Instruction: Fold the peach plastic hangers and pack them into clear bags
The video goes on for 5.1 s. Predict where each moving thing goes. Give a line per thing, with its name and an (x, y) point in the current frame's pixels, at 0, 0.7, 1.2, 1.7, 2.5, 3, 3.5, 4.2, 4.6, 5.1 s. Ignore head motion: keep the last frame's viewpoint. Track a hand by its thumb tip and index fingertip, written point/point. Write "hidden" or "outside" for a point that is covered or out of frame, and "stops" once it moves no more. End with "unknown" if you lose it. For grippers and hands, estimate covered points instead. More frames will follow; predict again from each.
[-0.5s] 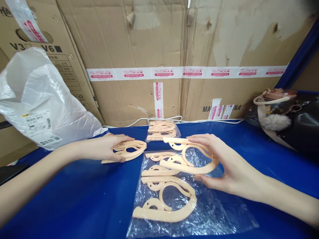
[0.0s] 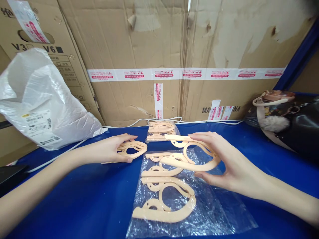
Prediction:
peach folding hanger: (192, 154) (222, 155) (228, 159) (211, 163) (180, 166) (173, 164) (168, 163) (165, 163) (163, 161) (163, 161)
peach folding hanger: (128, 149) (126, 151) (124, 151) (121, 151) stops
left hand: (133, 159)/(137, 137) (126, 161)/(133, 139) (124, 162)/(134, 139) (140, 165)/(156, 159) (137, 164)/(142, 168) (130, 178)/(134, 186) (149, 175)/(142, 179) (147, 172)/(140, 171) (146, 172)/(139, 174) (148, 172)/(141, 178)
right hand: (197, 171)/(189, 140) (233, 166)/(209, 136) (239, 165)/(213, 144) (223, 176)/(200, 145) (201, 176)/(190, 145) (194, 170)/(186, 148) (184, 172)/(183, 153) (186, 169)/(179, 149) (185, 165)/(180, 147) (187, 163)/(182, 145)

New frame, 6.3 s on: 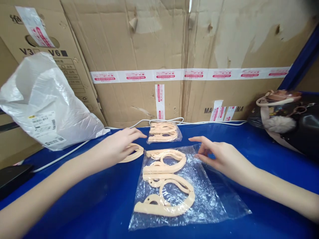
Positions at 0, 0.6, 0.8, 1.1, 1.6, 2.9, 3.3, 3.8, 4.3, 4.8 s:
peach folding hanger: (129, 152) (125, 151) (125, 151) (127, 148) (171, 160) (228, 165) (203, 189) (180, 193) (167, 192) (172, 194)
left hand: (139, 145)/(145, 139) (118, 161)/(126, 140) (118, 160)/(126, 138) (123, 158)/(129, 134) (165, 177)/(174, 143) (135, 223)/(130, 210) (139, 220)/(133, 218) (138, 207)/(132, 218) (135, 208)/(130, 219) (124, 162)/(128, 145)
right hand: (196, 155)/(188, 142) (203, 160)/(192, 158) (204, 157)/(192, 155) (204, 152)/(193, 142) (190, 152)/(185, 139) (234, 179)/(211, 146) (220, 210)/(193, 162) (211, 201)/(188, 163) (197, 196)/(178, 158) (198, 173)/(184, 155)

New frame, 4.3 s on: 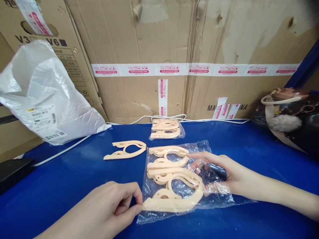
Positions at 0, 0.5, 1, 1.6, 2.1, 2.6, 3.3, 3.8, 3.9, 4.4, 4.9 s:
peach folding hanger: (175, 189) (182, 192) (182, 192) (182, 192) (182, 192) (182, 192) hidden hidden hidden hidden hidden
peach folding hanger: (127, 149) (128, 149) (126, 134) (191, 161) (230, 154) (197, 164) (191, 171) (180, 170) (176, 169) (174, 166) hidden
left hand: (141, 205)/(135, 215) (127, 158)/(131, 140) (126, 142)/(127, 125) (187, 189)/(180, 135) unknown
right hand: (205, 193)/(184, 154) (204, 171)/(190, 152) (207, 148)/(196, 136) (200, 176)/(188, 141) (240, 161)/(221, 138) (212, 181)/(197, 150) (217, 185)/(193, 148) (202, 171)/(191, 151) (199, 169)/(188, 149) (209, 143)/(196, 140) (190, 139)/(191, 142)

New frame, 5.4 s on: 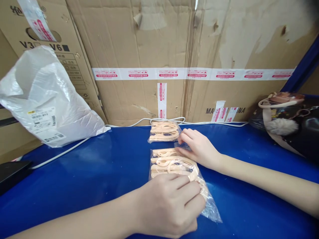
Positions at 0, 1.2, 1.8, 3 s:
clear plastic bag with peach hangers: (179, 179) (178, 114) (166, 125) (168, 128)
left hand: (198, 207)/(192, 206) (193, 127)/(196, 123) (178, 137)/(179, 132) (174, 172)/(170, 151)
right hand: (177, 147)/(180, 146) (187, 107)/(181, 109) (170, 119)/(172, 114) (182, 171)/(175, 150)

